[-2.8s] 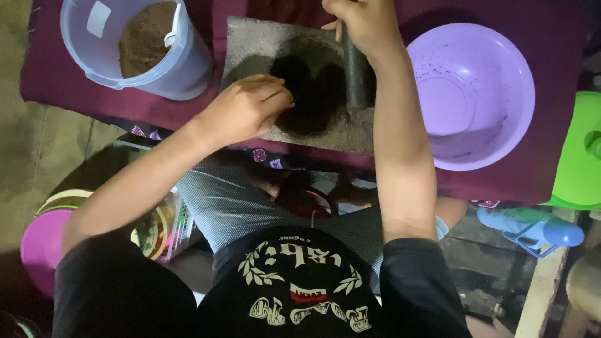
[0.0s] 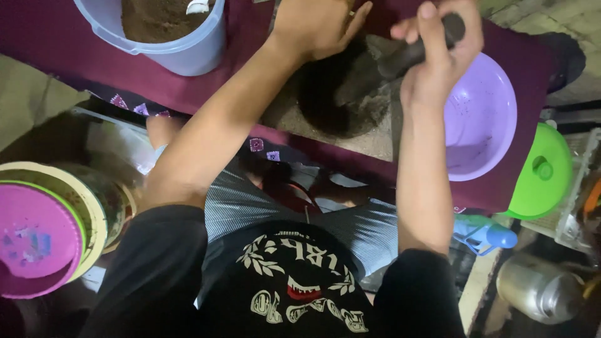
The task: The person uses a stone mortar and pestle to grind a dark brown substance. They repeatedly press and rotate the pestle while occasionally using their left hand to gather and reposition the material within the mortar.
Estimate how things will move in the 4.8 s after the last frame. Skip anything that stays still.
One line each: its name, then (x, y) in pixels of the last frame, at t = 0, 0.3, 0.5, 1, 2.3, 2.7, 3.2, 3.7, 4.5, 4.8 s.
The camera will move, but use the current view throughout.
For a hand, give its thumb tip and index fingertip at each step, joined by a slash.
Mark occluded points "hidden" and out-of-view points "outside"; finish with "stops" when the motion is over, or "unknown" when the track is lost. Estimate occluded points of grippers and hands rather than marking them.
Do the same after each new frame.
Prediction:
dark stone pestle: (404, 58) (367, 108) (372, 125) (349, 111) (360, 130) (351, 126) (349, 119) (353, 115) (353, 138) (354, 122)
square stone mortar: (333, 94) (344, 92) (346, 93) (341, 98) stops
left hand: (369, 10)/(348, 12) (367, 10)/(344, 17) (362, 13)/(342, 10) (360, 18)/(332, 23) (358, 14)/(336, 19) (360, 14)/(334, 22) (359, 13)/(334, 20) (360, 13)/(334, 18) (360, 13)/(338, 19) (357, 13)/(333, 22)
right hand: (422, 8)/(431, 26) (411, 100)/(387, 117) (443, 174)/(396, 153) (395, 143)/(366, 142) (416, 193)/(381, 180) (390, 162)/(358, 161) (392, 155)/(363, 156) (396, 148)/(369, 149) (400, 183)/(374, 183) (410, 152)/(381, 149)

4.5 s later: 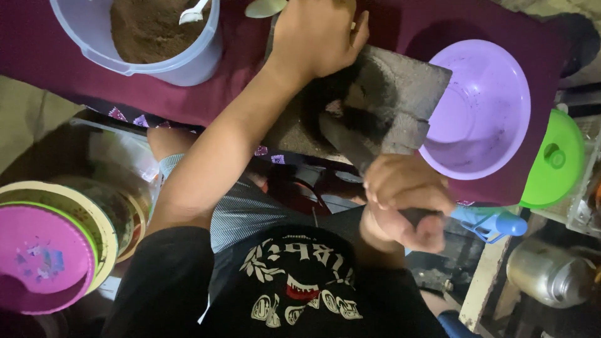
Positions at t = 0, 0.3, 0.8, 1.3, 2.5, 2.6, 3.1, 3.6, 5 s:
dark stone pestle: (365, 160) (366, 141) (361, 136) (355, 122) (360, 138) (369, 150) (378, 165) (383, 154) (364, 135)
right hand: (418, 209)/(390, 205) (427, 172)/(395, 169) (407, 167)/(379, 165) (399, 153)/(373, 151) (418, 178)/(387, 174) (411, 197)/(391, 191) (436, 220)/(403, 213) (443, 211)/(409, 198) (407, 168)/(382, 162)

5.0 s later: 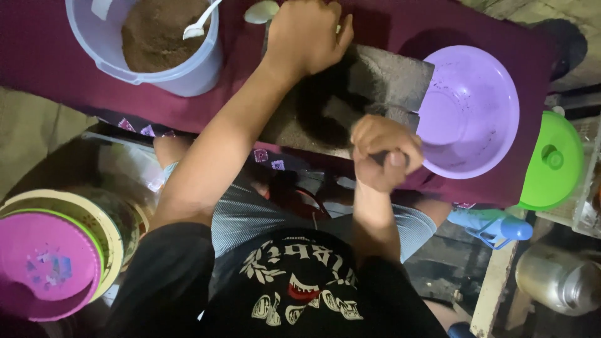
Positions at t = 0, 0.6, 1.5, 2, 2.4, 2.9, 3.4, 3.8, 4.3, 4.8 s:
dark stone pestle: (353, 125) (352, 131) (357, 114) (355, 106) (356, 109) (344, 112) (366, 116) (376, 148) (349, 140) (380, 123)
right hand: (393, 153)/(371, 150) (393, 169)/(368, 168) (415, 133)/(390, 139) (406, 117)/(380, 126) (379, 130)/(395, 134) (394, 148)/(368, 148) (424, 151)/(402, 149) (431, 186)/(414, 183) (397, 188)/(375, 187) (453, 163)/(416, 156)

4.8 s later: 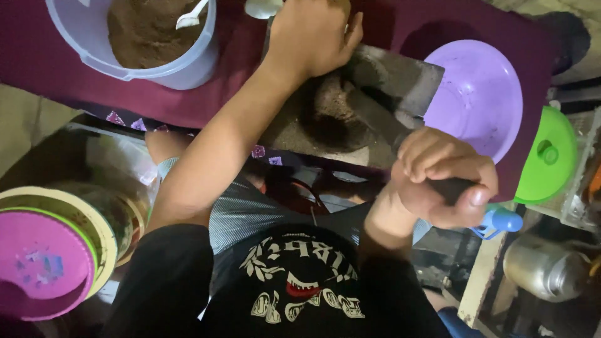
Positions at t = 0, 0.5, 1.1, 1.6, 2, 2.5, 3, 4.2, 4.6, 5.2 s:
dark stone pestle: (394, 133) (369, 132) (368, 130) (363, 139) (365, 160) (382, 151) (368, 136) (367, 119) (388, 140) (382, 115)
right hand: (471, 179)/(431, 169) (439, 176)/(402, 166) (423, 172)/(394, 172) (404, 176)/(413, 176) (428, 210)/(389, 206) (455, 202)/(419, 194) (431, 180)/(394, 173) (433, 153)/(401, 158) (459, 194)/(421, 182) (447, 148)/(411, 156)

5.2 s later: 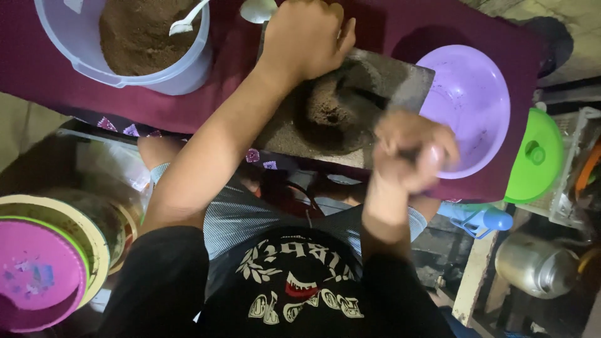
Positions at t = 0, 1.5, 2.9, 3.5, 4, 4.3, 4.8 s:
dark stone pestle: (376, 120) (368, 152) (370, 146) (360, 144) (364, 144) (352, 132) (373, 124)
right hand: (438, 152)/(404, 159) (418, 184)/(405, 185) (434, 179)/(400, 176) (419, 179)/(387, 175) (425, 175)/(390, 171) (406, 149)/(376, 153) (359, 102)/(376, 111)

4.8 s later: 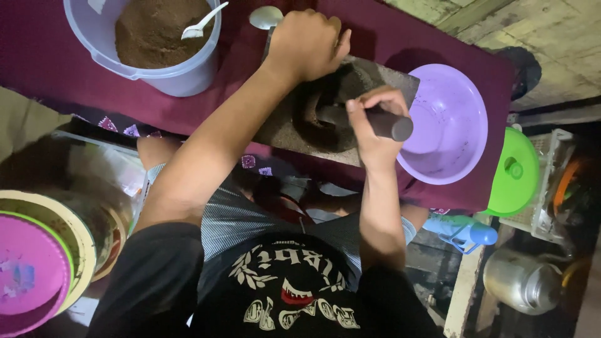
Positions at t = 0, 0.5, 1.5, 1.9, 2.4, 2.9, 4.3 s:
dark stone pestle: (366, 120) (368, 135) (391, 50) (380, 58) (373, 73) (382, 73) (383, 77)
square stone mortar: (331, 108) (334, 100) (341, 101) (350, 89) (361, 95) stops
metal spoon: (266, 18) (266, 18) (266, 18) (266, 18) (331, 22) (324, 41) hidden
left hand: (349, 33)/(324, 39) (350, 27)/(324, 37) (351, 28)/(326, 36) (357, 4)/(339, 8) (352, 16)/(343, 15) (356, 30)/(356, 29) (320, 126)/(335, 113)
right hand: (353, 101)/(368, 109) (337, 137)/(347, 116) (402, 7)/outside (388, 11)/(408, 6) (378, 26)/(405, 31) (379, 34)/(394, 16) (374, 46)/(394, 50)

